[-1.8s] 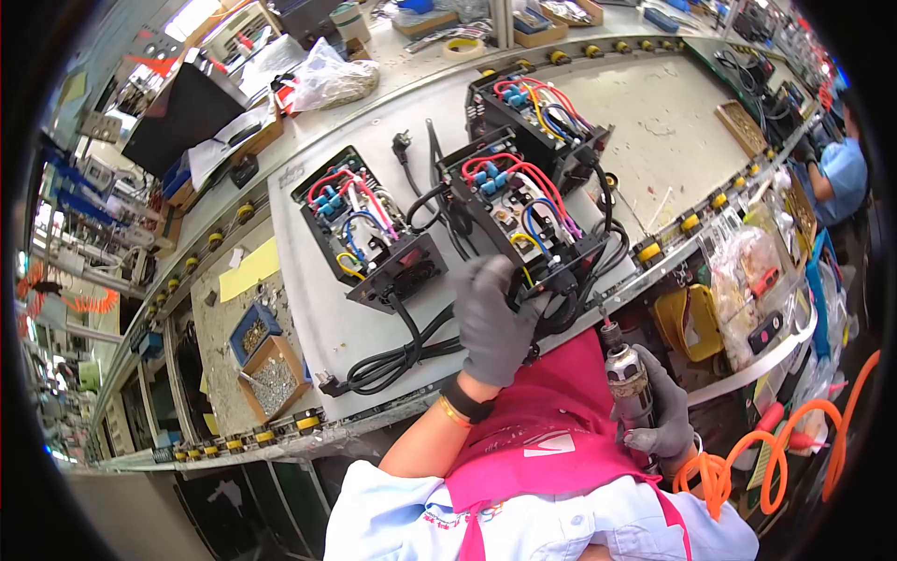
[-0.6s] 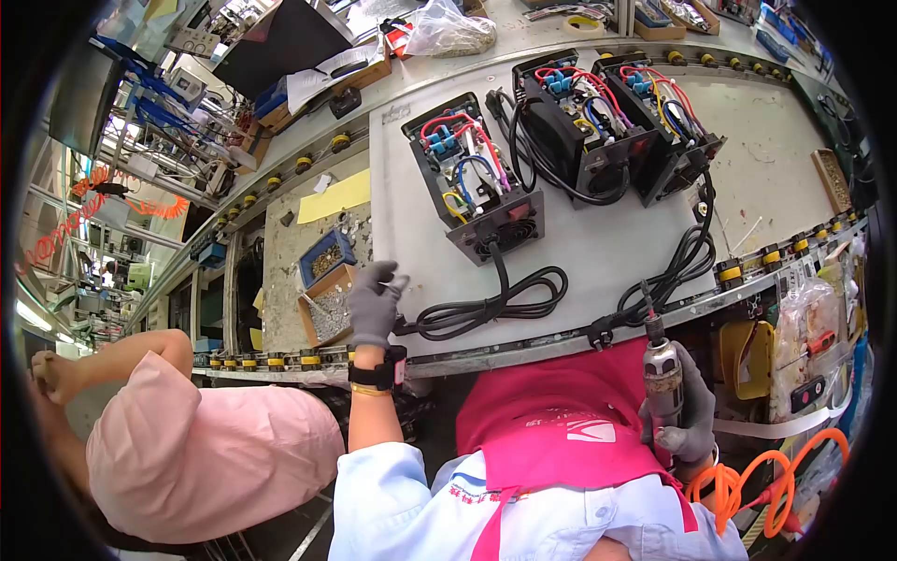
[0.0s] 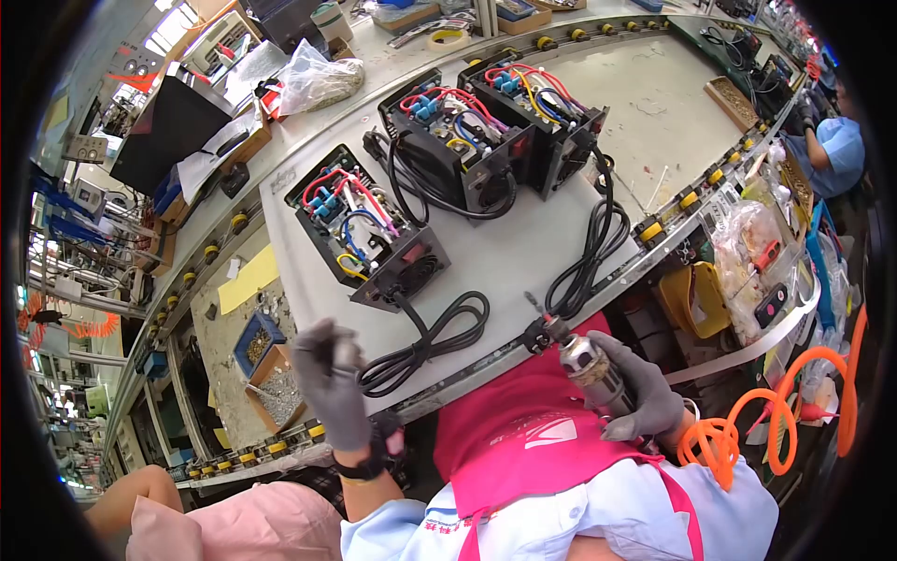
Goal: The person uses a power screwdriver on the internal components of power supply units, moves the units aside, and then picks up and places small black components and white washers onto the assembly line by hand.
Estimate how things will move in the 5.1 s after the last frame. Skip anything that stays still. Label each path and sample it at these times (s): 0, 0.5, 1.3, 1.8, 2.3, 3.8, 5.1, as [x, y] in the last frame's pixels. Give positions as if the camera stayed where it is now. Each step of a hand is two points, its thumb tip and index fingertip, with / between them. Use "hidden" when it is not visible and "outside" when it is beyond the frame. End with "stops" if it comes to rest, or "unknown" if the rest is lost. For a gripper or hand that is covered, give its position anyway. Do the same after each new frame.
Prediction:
silver pneumatic screwdriver: [593, 372] [584, 387] [583, 384] [587, 382] [619, 361] [672, 331] [669, 326]
open black power supply unit: [537, 119] [537, 119] [537, 119] [537, 119] [537, 119] [623, 174] [609, 173]
small brass screw: hidden [511, 323] [511, 323] [521, 324] [559, 271] [628, 240] hidden
left hand: [344, 338]/[335, 325] [490, 305]/[501, 306] [503, 305]/[507, 311] [513, 304]/[514, 306] [549, 218]/[529, 191] [621, 251]/[628, 223] [571, 127]/[575, 122]
right hand: [604, 440]/[592, 337] [593, 455]/[581, 351] [590, 446]/[581, 345] [595, 446]/[583, 349] [624, 424]/[621, 322] [674, 379]/[669, 297] [676, 373]/[662, 296]

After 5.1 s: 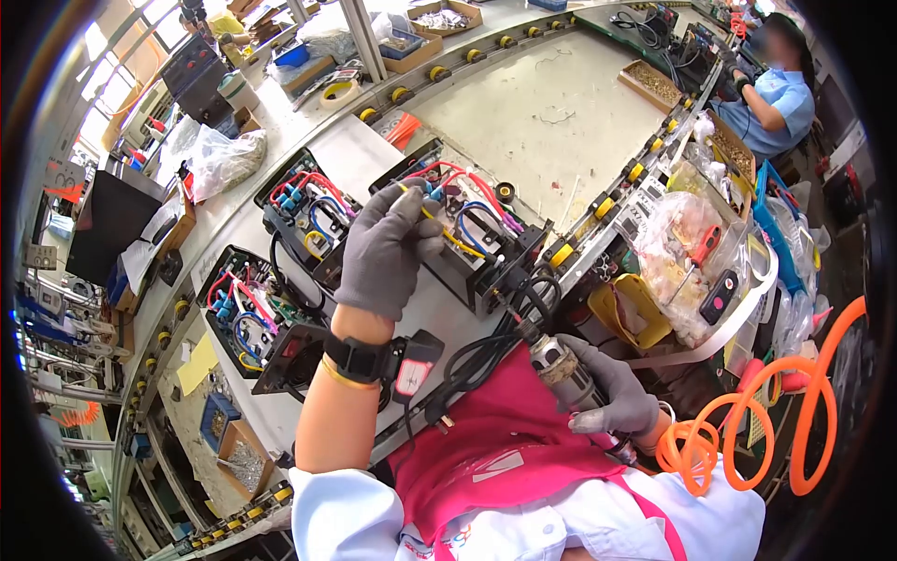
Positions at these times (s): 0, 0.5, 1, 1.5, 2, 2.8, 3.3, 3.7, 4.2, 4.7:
open black power supply unit: [462, 229] [457, 215] [450, 208] [436, 217] [445, 217] [453, 219] [456, 219] [459, 224] stops
left hand: [407, 194]/[417, 182] [473, 273]/[483, 258] [481, 265]/[473, 255] [482, 300]/[487, 279] [490, 282]/[490, 255] [480, 295]/[485, 274] [475, 294]/[485, 272] [483, 322]/[491, 281] [496, 318]/[491, 288] [489, 331]/[479, 276]

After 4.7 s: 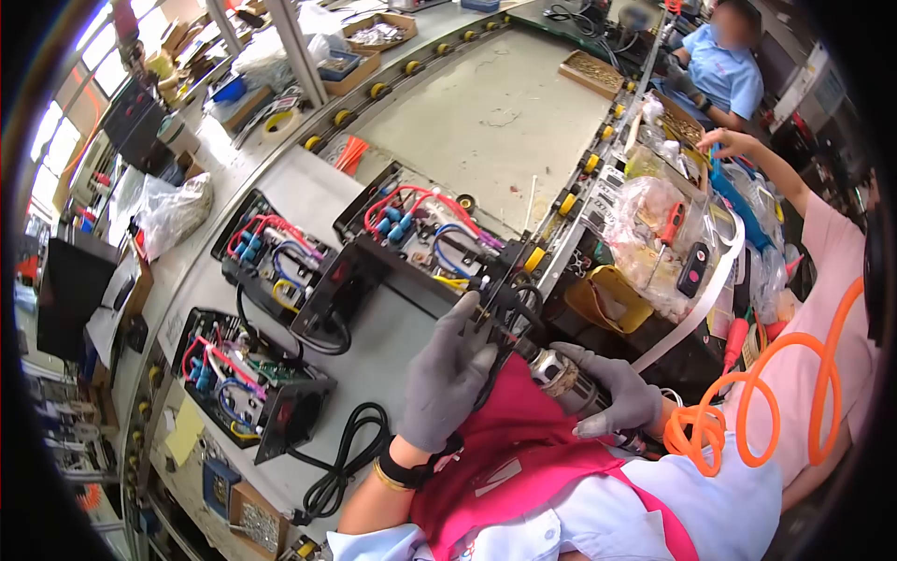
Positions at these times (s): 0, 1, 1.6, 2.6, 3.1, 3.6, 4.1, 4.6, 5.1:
left hand: [487, 355]/[466, 300] [285, 487]/[280, 483] [270, 496]/[264, 482] [475, 321]/[471, 298] [466, 317]/[480, 303] [469, 349]/[475, 311] [473, 347]/[474, 307] [473, 347]/[469, 310] [486, 342]/[482, 305]

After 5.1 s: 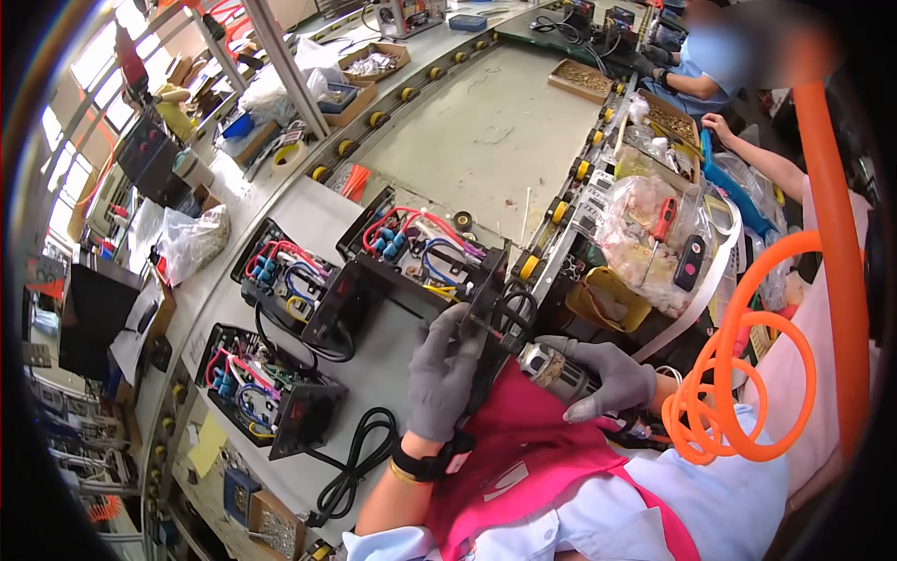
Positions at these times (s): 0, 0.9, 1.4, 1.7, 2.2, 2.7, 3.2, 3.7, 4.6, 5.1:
silver pneumatic screwdriver: [558, 373] [553, 376] [555, 381] [559, 377] [618, 362] [627, 288] [622, 248] [618, 247] [602, 185] [602, 196]
left hand: [472, 342]/[466, 308] [472, 338]/[458, 309] [465, 345]/[465, 311] [468, 345]/[466, 310] [450, 368]/[432, 337] [638, 516]/[639, 518] [610, 511]/[604, 529] [502, 522]/[466, 532] [408, 412]/[389, 395] [440, 426]/[428, 409]
right hand: [568, 421]/[538, 341] [567, 417]/[542, 339] [564, 409]/[542, 336] [561, 407]/[539, 332] [631, 404]/[601, 336] [630, 252]/[598, 279] [639, 253]/[625, 240] [644, 228]/[645, 227] [596, 191]/[599, 179] [651, 257]/[671, 223]

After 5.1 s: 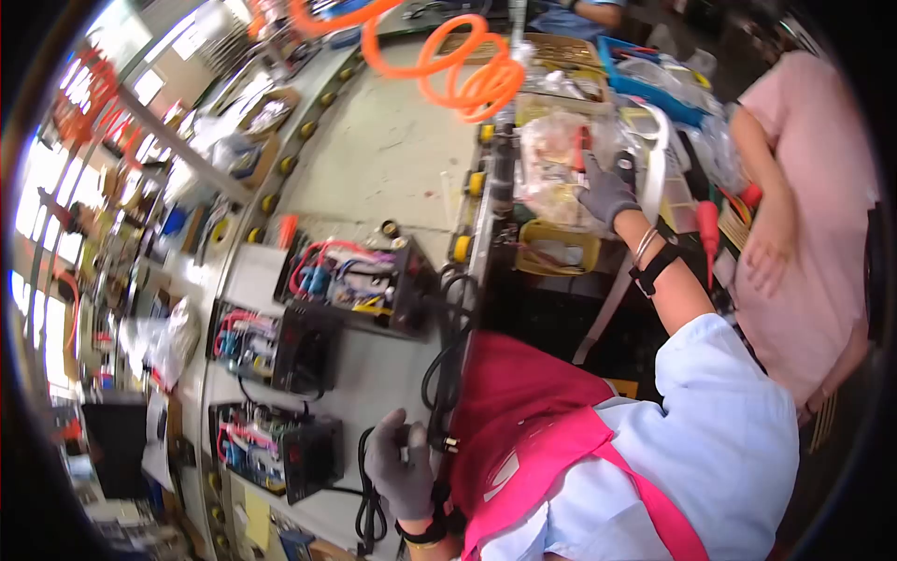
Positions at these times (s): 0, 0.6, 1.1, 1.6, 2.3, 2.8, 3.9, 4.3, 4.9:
red-handled manual screwdriver: [582, 151] [424, 233] [316, 280] [299, 291] [307, 273] [310, 279] [181, 336] [195, 341] [218, 354]
left hand: [416, 429]/[399, 417] [420, 440]/[406, 429] [423, 434]/[414, 428] [421, 439]/[414, 432] [420, 437]/[412, 431] [423, 440]/[413, 433] [427, 446]/[412, 435] stops
right hand: [579, 191]/[588, 150] [493, 265]/[454, 219] [369, 286]/[334, 270] [337, 293]/[307, 273] [358, 292]/[330, 267] [354, 292]/[316, 265] [224, 344]/[203, 327] [229, 340]/[214, 325] [243, 351]/[226, 340]

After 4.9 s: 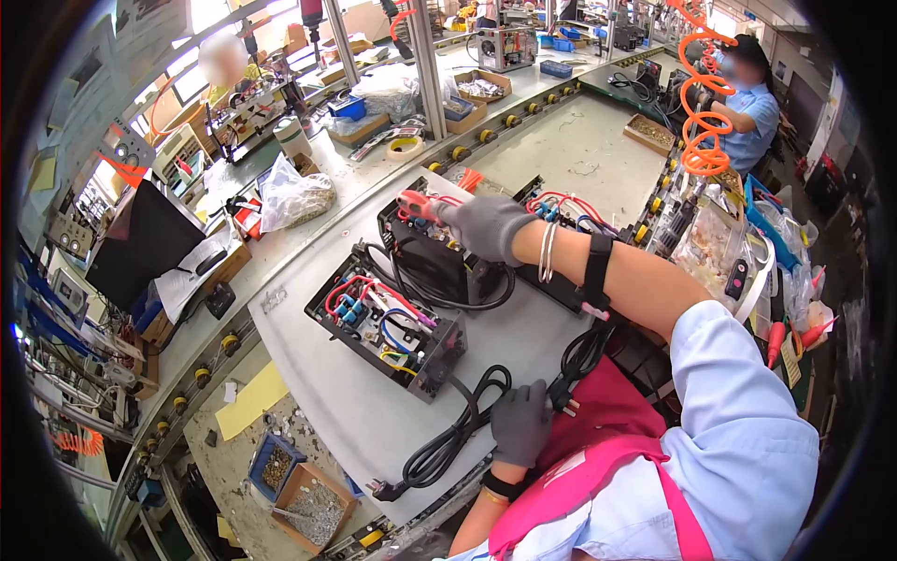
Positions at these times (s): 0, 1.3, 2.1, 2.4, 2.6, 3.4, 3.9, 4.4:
red-handled manual screwdriver: [428, 209] [351, 301] [347, 275] [611, 248] [709, 210] [716, 227] [707, 228] [707, 228]
left hand: [547, 404]/[544, 384] [547, 402]/[541, 391] [543, 401]/[543, 386] [542, 399]/[542, 386] [542, 400]/[542, 386] [544, 396]/[538, 385] [728, 351]/[733, 349] [757, 333]/[746, 351]
right hand: [455, 223]/[435, 207] [405, 308]/[378, 295] [403, 306]/[379, 276] [634, 305]/[646, 241] [708, 256]/[718, 232] [705, 252]/[710, 236] [679, 260]/[676, 248] [654, 265]/[650, 254]

